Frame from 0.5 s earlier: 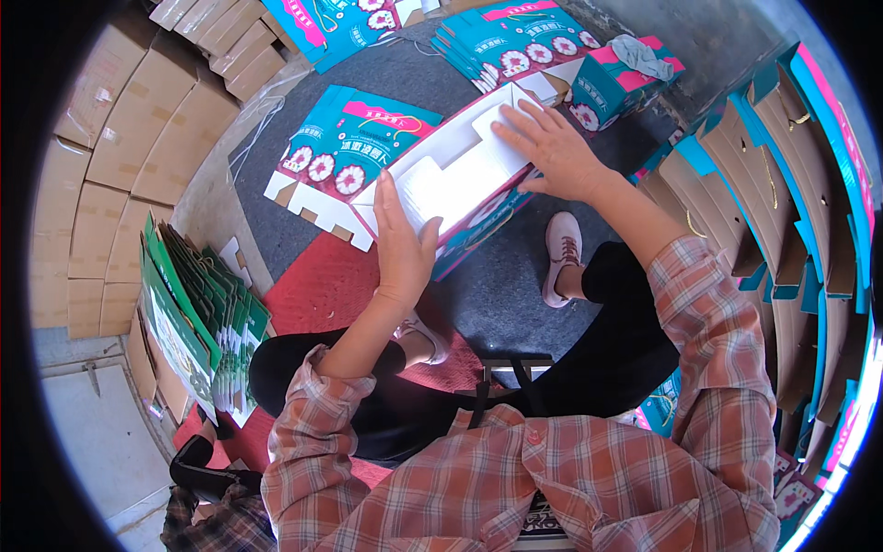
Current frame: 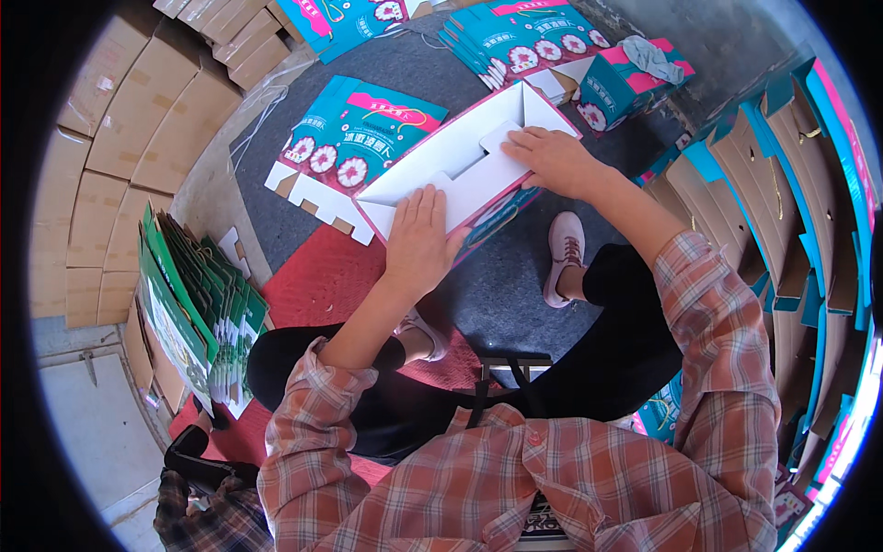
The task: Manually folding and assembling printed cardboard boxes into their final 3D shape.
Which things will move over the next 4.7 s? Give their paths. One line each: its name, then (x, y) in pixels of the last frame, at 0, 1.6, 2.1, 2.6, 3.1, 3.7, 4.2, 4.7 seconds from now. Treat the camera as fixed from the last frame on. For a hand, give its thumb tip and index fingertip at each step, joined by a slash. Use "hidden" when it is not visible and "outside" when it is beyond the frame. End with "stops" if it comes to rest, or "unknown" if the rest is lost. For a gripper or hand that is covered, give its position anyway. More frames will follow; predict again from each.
teal and pink printed cardboard box: (466, 172) (447, 123) (476, 187) (474, 209) (471, 210) (477, 211) (478, 218) (486, 214)
left hand: (464, 226)/(439, 187) (319, 188)/(342, 174) (349, 209)/(379, 209) (388, 213)/(376, 202) (435, 232)/(406, 224) (409, 243)/(396, 236) (405, 242)/(390, 245) (424, 258)/(383, 205)
right hand: (529, 180)/(505, 140) (591, 76)/(568, 101) (577, 119)/(559, 139) (536, 149)/(545, 142) (548, 184)/(545, 177) (527, 134)/(544, 140) (537, 190)/(522, 145) (548, 175)/(548, 137)

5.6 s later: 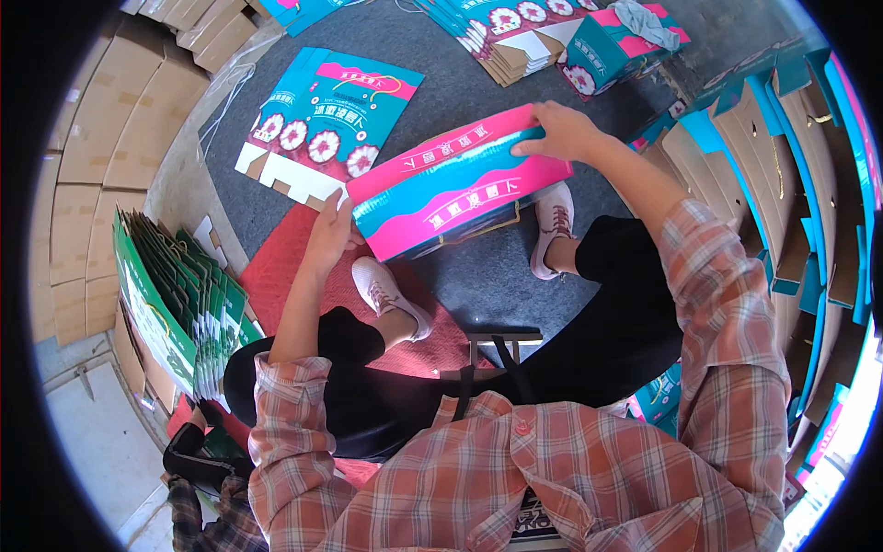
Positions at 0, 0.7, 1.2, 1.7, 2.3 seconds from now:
teal and pink printed cardboard box: (455, 186) (434, 111) (750, 350) (718, 383) (678, 364)
left hand: (365, 200)/(346, 187) (300, 138)/(283, 141) (648, 185)/(583, 127) (678, 372)/(685, 326) (645, 372)/(637, 338)
right hand: (513, 159)/(535, 133) (532, 70)/(578, 54) (824, 428)/(844, 394) (725, 448)/(741, 438) (671, 433)/(692, 423)

